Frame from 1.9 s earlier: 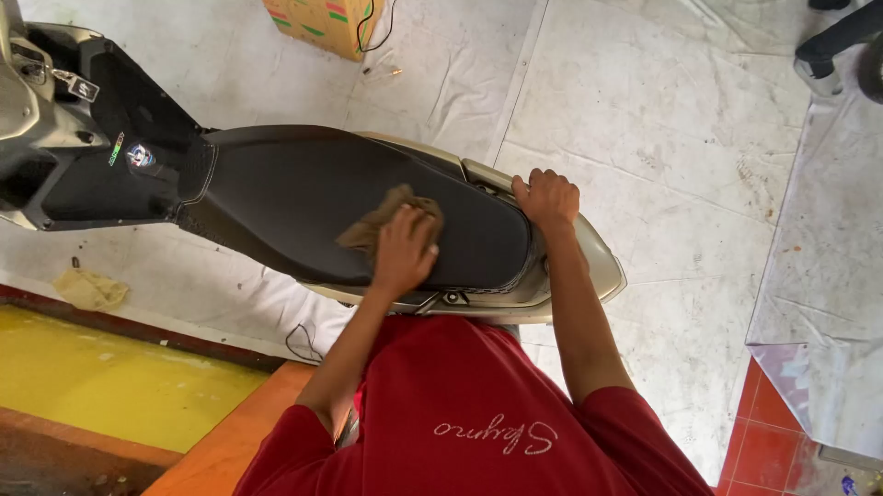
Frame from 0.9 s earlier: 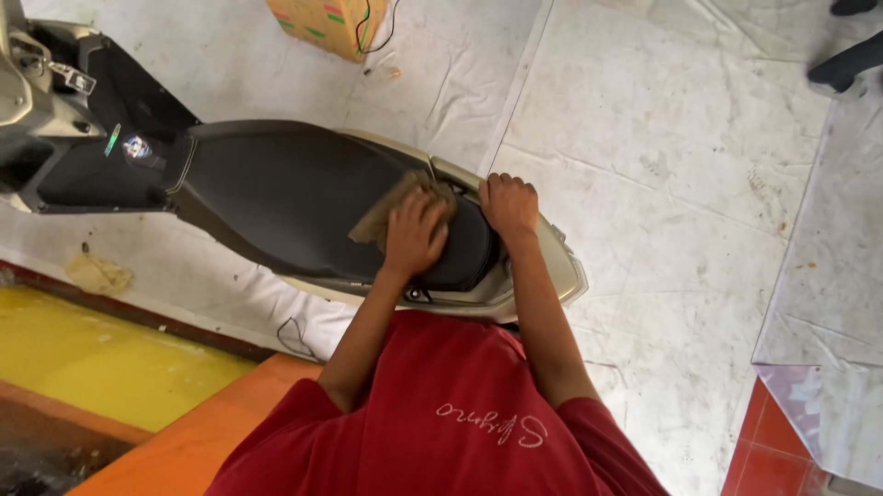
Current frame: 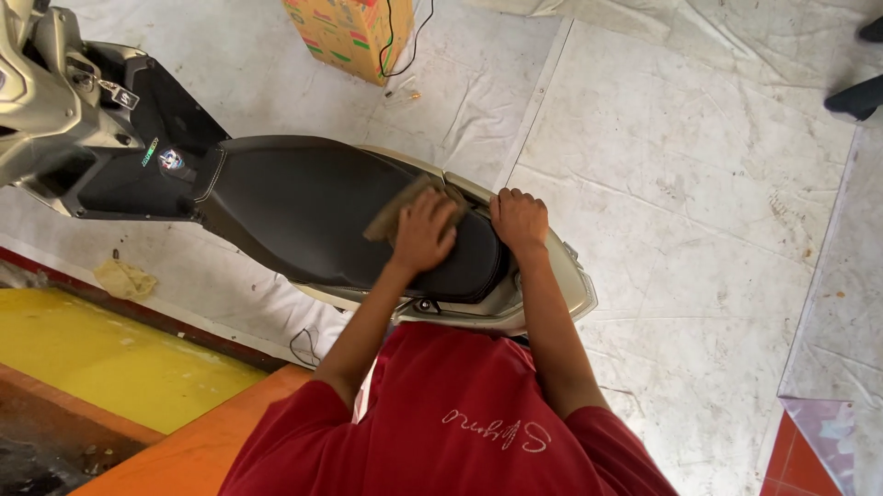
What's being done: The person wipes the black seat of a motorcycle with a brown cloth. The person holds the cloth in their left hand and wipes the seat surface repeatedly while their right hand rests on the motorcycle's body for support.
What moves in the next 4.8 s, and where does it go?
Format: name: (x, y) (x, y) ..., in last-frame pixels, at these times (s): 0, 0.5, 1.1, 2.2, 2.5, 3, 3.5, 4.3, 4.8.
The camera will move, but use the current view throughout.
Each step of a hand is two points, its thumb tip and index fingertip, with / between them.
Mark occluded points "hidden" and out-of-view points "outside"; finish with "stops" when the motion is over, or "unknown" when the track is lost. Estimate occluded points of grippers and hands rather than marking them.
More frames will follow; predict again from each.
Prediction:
brown cloth: (415, 209) (444, 212) (396, 173) (437, 205) (441, 210) (415, 192) (383, 180) (375, 180) (438, 210)
left hand: (454, 231)/(451, 201) (477, 249)/(476, 222) (440, 171)/(432, 146) (472, 232)/(468, 202) (472, 238)/(473, 209) (459, 203)/(450, 173) (426, 186)/(419, 159) (410, 182)/(403, 158) (473, 248)/(475, 213)
right hand: (493, 197)/(504, 205) (496, 193)/(507, 200) (502, 191)/(512, 200) (507, 189)/(519, 195) (510, 192)/(522, 199) (510, 186)/(521, 193) stops

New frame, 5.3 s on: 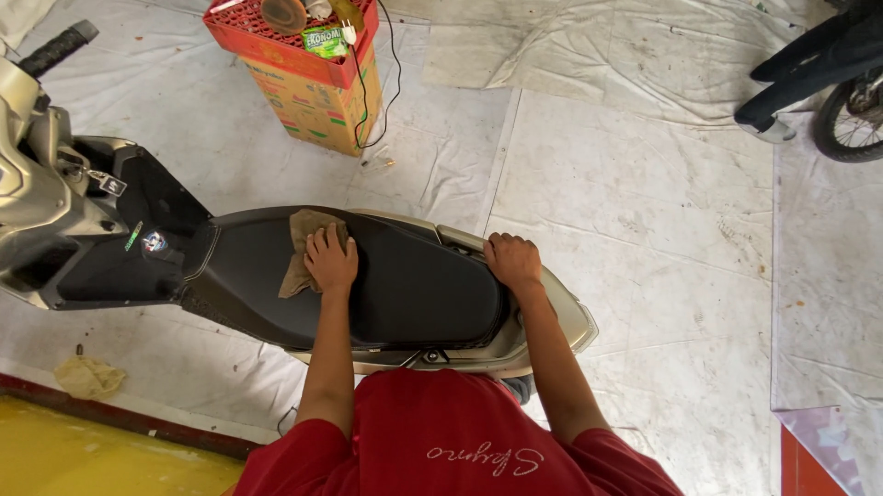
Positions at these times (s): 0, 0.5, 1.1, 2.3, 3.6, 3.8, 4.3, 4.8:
brown cloth: (313, 249) (416, 268) (380, 255) (373, 255) (391, 264) (418, 286) (378, 245) (388, 253)
left hand: (352, 237)/(331, 222) (447, 300)/(451, 268) (431, 274)/(413, 241) (417, 268)/(405, 238) (437, 287)/(421, 254) (457, 324)/(452, 288) (427, 248)/(408, 218) (435, 268)/(426, 235)

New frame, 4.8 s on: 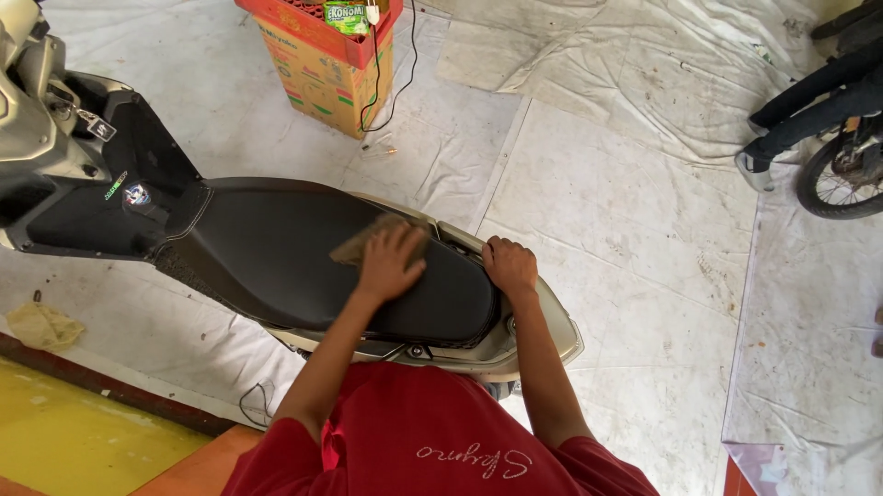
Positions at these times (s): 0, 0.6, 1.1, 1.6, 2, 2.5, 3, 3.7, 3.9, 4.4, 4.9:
brown cloth: (379, 241) (402, 271) (335, 225) (369, 244) (343, 230) (366, 238) (379, 250) (342, 226) (367, 272) (338, 234) (413, 289)
left hand: (425, 264)/(420, 229) (432, 317)/(435, 280) (381, 225)/(362, 199) (410, 267)/(402, 233) (388, 231)/(367, 205) (409, 257)/(400, 224) (421, 286)/(413, 249) (385, 245)/(370, 213) (399, 318)/(400, 282) (381, 240)/(367, 210) (451, 316)/(444, 281)

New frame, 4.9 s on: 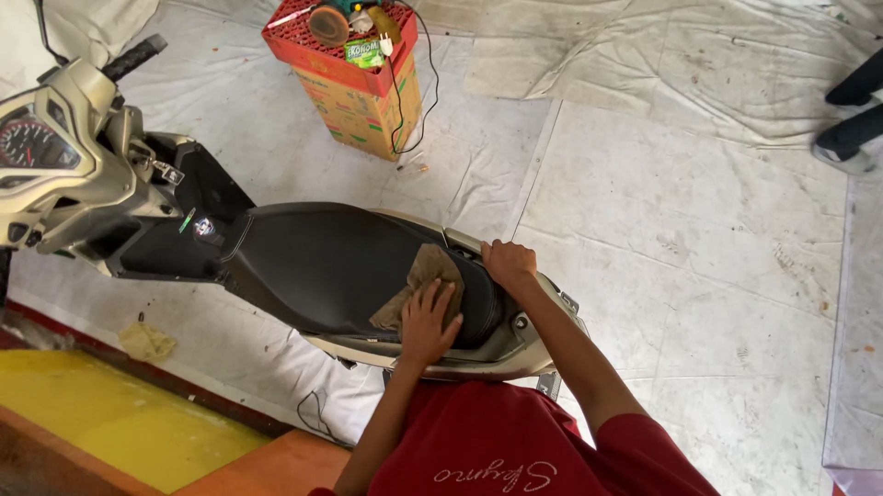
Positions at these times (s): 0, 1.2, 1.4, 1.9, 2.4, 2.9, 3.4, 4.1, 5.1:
brown cloth: (421, 291) (366, 279) (395, 299) (381, 286) (434, 299) (387, 294) (393, 288) (417, 297) (365, 293)
left hand: (460, 316)/(450, 282) (407, 276)/(383, 252) (442, 310)/(420, 279) (424, 286)/(401, 261) (480, 321)/(465, 288) (433, 291)/(408, 269) (435, 291)/(417, 268) (459, 315)/(443, 285) (410, 290)/(384, 269)
right hand: (483, 245)/(499, 258) (486, 252)/(495, 263) (486, 257)/(490, 258) (478, 260)/(476, 257) (478, 262)/(473, 258) (474, 260)/(469, 258) stops

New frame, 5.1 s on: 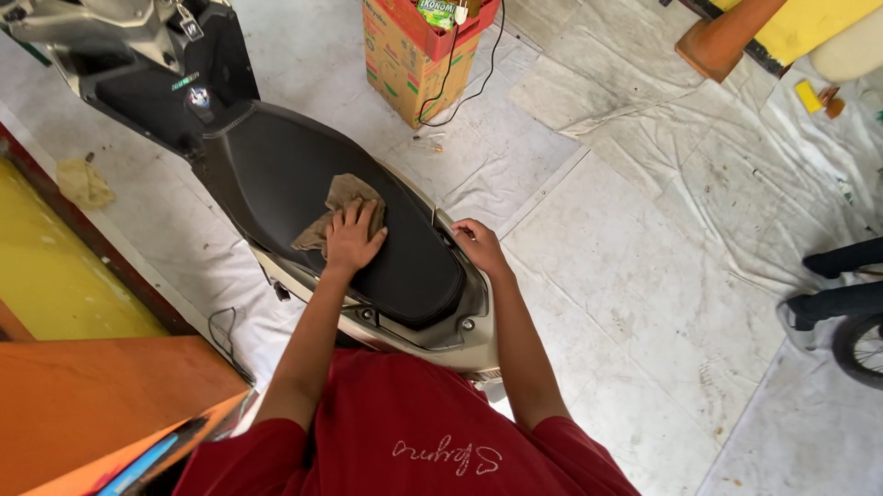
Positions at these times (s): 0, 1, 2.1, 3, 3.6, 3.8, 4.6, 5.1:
brown cloth: (342, 214) (355, 218) (379, 248) (400, 230) (359, 165) (384, 208) (337, 173) (316, 169)
left hand: (386, 232)/(372, 201) (395, 240)/(380, 215) (384, 292)/(391, 261) (394, 271)/(414, 250) (384, 191)/(391, 164) (401, 255)/(406, 221) (353, 215)/(356, 185) (342, 195)/(339, 171)
right hand: (454, 230)/(452, 226) (459, 233)/(456, 228) (449, 233)/(453, 225) (443, 233)/(455, 217) (446, 229)/(457, 217) (444, 227)/(460, 207) (443, 224)/(456, 215) (442, 232)/(455, 223)

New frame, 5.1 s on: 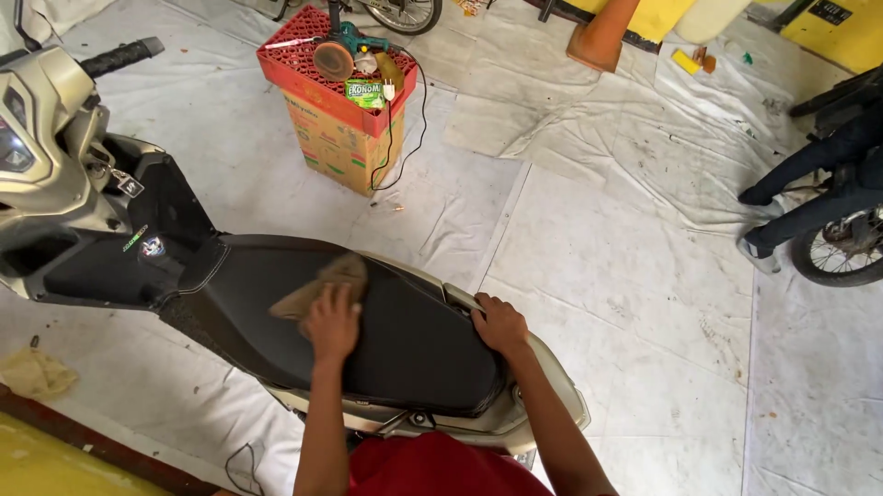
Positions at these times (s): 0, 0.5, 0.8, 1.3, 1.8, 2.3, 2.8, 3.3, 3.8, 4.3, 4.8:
brown cloth: (323, 289) (425, 340) (297, 289) (408, 334) (298, 270) (330, 271) (382, 313) (281, 277) (378, 301) (412, 322) (317, 278)
left hand: (358, 306)/(346, 283) (437, 379)/(441, 352) (331, 297)/(318, 280) (426, 372)/(429, 347) (333, 281)/(323, 266) (360, 284)/(340, 263) (401, 343)/(386, 309) (322, 273)/(296, 258) (406, 328)/(398, 295) (434, 359)/(432, 325) (351, 275)/(332, 258)
right hand: (472, 310)/(478, 295) (471, 307)/(475, 293) (471, 308)/(476, 292) (470, 299)/(475, 285) (470, 298)/(475, 283) (467, 294)/(472, 281) (457, 296)/(462, 284) (447, 294)/(452, 282) (451, 297)/(456, 286) (457, 291)/(461, 279) (459, 290)/(464, 280)

